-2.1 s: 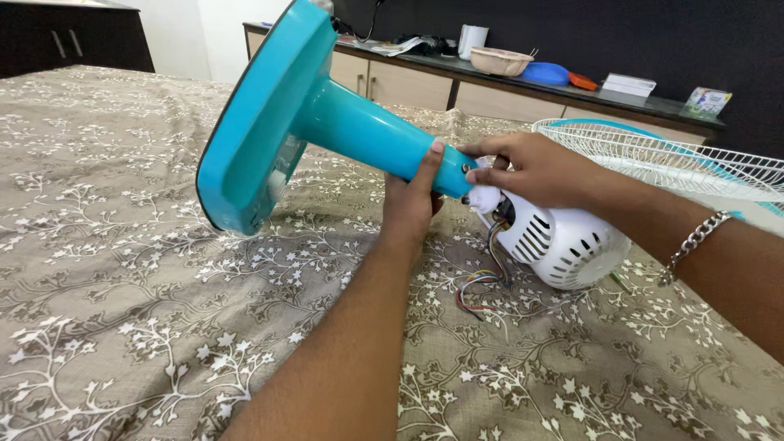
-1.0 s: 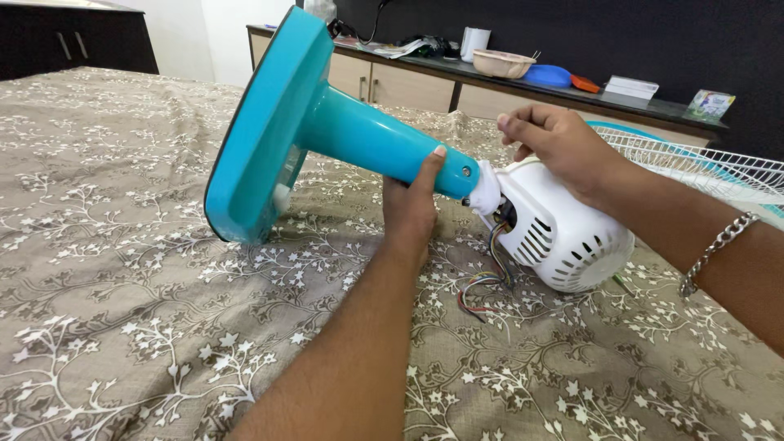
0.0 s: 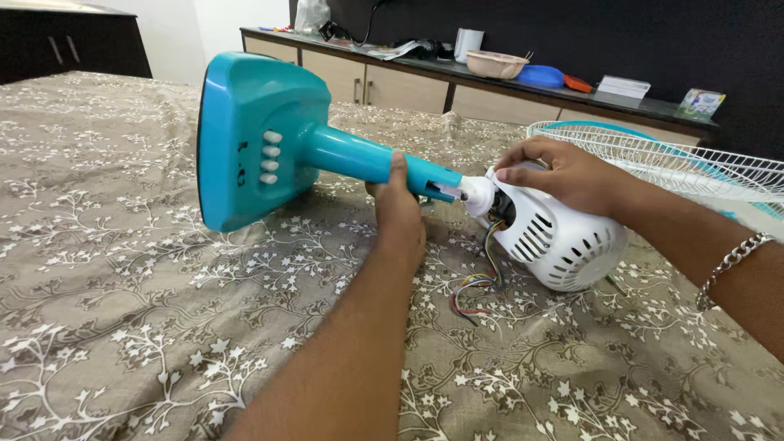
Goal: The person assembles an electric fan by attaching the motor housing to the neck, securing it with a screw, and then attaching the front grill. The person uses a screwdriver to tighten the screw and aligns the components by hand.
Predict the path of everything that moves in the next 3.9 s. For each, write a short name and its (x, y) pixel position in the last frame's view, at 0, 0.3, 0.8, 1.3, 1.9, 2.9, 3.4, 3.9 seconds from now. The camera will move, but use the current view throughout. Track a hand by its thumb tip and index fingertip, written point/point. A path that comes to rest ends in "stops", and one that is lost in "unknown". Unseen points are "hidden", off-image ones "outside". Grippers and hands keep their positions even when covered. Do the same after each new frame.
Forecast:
teal table fan with white motor housing: (382, 164) (386, 165) (390, 162) (392, 165) (400, 176) (391, 183) stops
green screwdriver: (611, 282) (611, 282) (611, 282) (611, 282) (611, 282) (611, 282) (610, 142) (523, 99)
left hand: (396, 156)/(381, 160) (423, 152)/(370, 165) (402, 156)/(377, 167) (415, 142)/(354, 152) (421, 155)/(380, 183) (422, 161)/(383, 177) (433, 165)/(404, 169) (435, 172)/(422, 172)
right hand: (503, 177)/(498, 171) (516, 178)/(511, 169) (518, 168)/(515, 161) (508, 166)/(511, 158) (496, 174)/(490, 166) (595, 234)/(598, 233) (611, 139)/(599, 145) (511, 108)/(498, 116)

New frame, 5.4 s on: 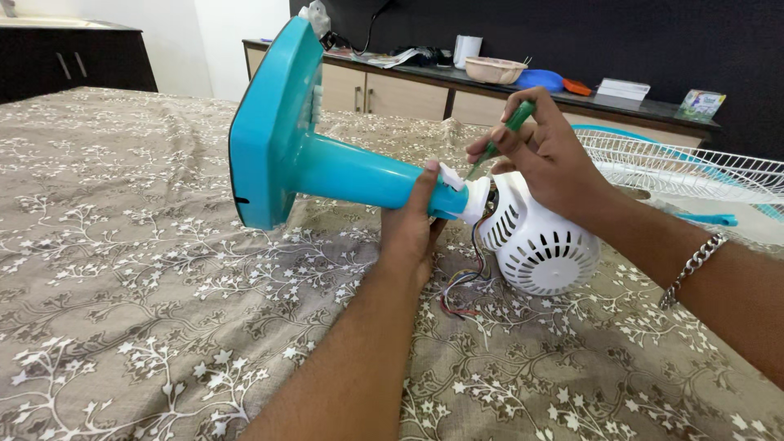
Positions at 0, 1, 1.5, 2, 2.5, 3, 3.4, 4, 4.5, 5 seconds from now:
green screwdriver: (497, 141) (499, 135) (497, 139) (480, 150) (484, 160) (477, 168) (478, 166) (482, 170) (472, 170) (485, 164)
left hand: (433, 168)/(423, 173) (425, 160)/(423, 171) (437, 165)/(423, 170) (428, 179)/(426, 184) (403, 165)/(422, 180) (416, 165)/(417, 177) (419, 167)/(419, 177) (439, 179)/(434, 180) (437, 184)/(436, 187) (443, 179)/(436, 180)
right hand: (499, 139)/(504, 122) (502, 118)/(491, 113) (503, 122)/(492, 103) (482, 150)/(477, 103) (500, 161)/(487, 135) (488, 176)/(467, 144) (488, 173)/(469, 131) (478, 179)/(455, 138) (470, 173)/(451, 133) (488, 169)/(477, 115)

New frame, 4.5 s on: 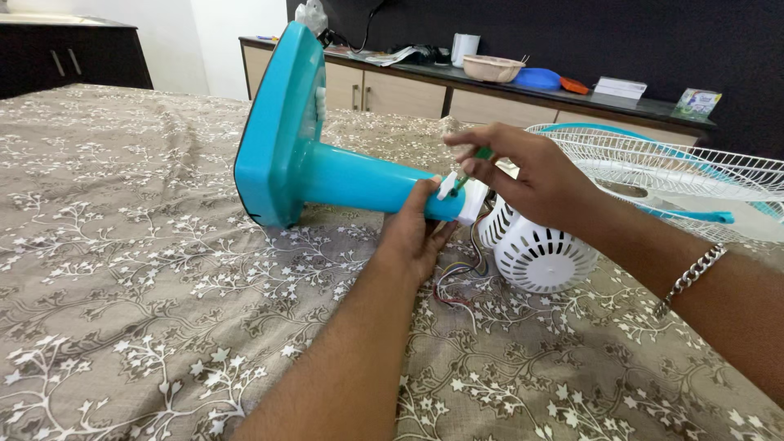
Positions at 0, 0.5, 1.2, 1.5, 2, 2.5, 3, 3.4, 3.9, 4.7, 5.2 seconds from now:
right hand: (469, 171)/(450, 130) (487, 166)/(476, 112) (486, 167)/(468, 134) (493, 169)/(475, 118) (493, 168)/(476, 120) (496, 169)/(476, 137) (495, 162)/(468, 127) (493, 159)/(485, 137) (491, 160)/(469, 125) (485, 164)/(477, 127) (490, 164)/(478, 136)

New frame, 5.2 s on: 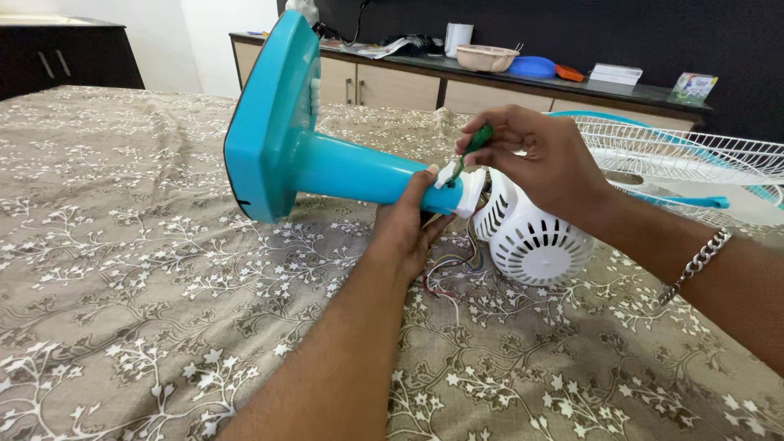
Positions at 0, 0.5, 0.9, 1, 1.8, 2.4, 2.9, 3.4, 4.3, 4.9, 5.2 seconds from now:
right hand: (480, 156)/(467, 127) (473, 156)/(464, 117) (481, 156)/(461, 131) (481, 156)/(468, 135) (482, 151)/(461, 116) (491, 145)/(489, 125) (479, 156)/(456, 114) (483, 150)/(477, 124) (482, 147)/(465, 111) (477, 148)/(482, 109) (472, 150)/(457, 95)

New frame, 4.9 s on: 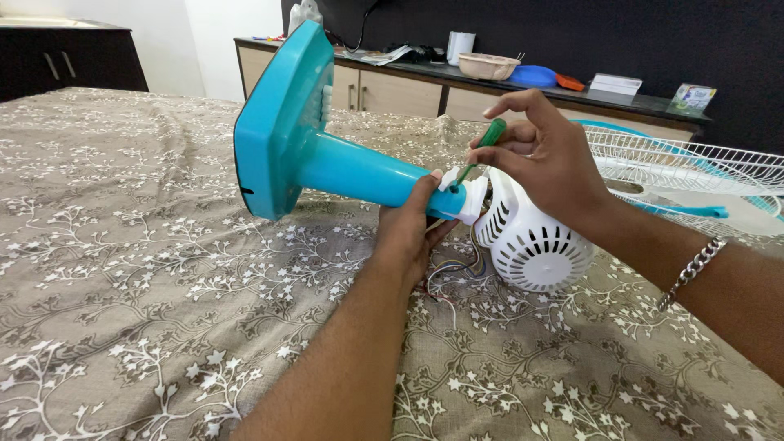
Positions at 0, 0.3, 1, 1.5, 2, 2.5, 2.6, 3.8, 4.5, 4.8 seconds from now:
green screwdriver: (479, 151) (471, 150) (477, 150) (466, 152) (474, 150) (475, 150) (472, 149) (482, 147) (504, 122) (562, 140)
right hand: (482, 155)/(486, 117) (476, 157)/(462, 102) (480, 152)/(482, 127) (476, 153)/(460, 95) (483, 148)/(479, 126) (478, 152)/(472, 111) (477, 154)/(465, 105) (491, 143)/(494, 117) (506, 113)/(514, 80) (550, 120)/(557, 99)

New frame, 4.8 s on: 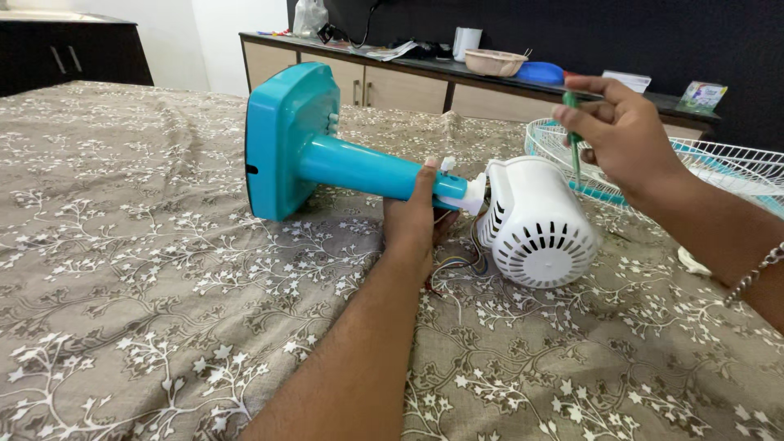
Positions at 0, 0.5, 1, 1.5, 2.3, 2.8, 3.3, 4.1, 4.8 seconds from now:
teal table fan with white motor housing: (394, 178) (397, 183) (395, 182) (398, 160) (407, 156) (394, 160) (360, 153) (368, 145) (365, 153)
green screwdriver: (573, 135) hidden hidden hidden hidden (591, 251) stops
left hand: (432, 162)/(427, 172) (442, 167)/(451, 185) (435, 162)/(457, 179) (436, 153)/(456, 165) (457, 156)/(480, 169) (440, 157)/(448, 153) (386, 144)/(398, 144) (398, 144)/(378, 154) (524, 247)/(463, 122)
right hand: (560, 114)/(567, 93) (583, 234)/(580, 211) (577, 176)/(557, 187) (588, 131)/(554, 162) (603, 120)/(578, 135) (616, 67)/(598, 69) (574, 126)/(561, 120) (531, 166)/(527, 150) (525, 152)/(519, 132)

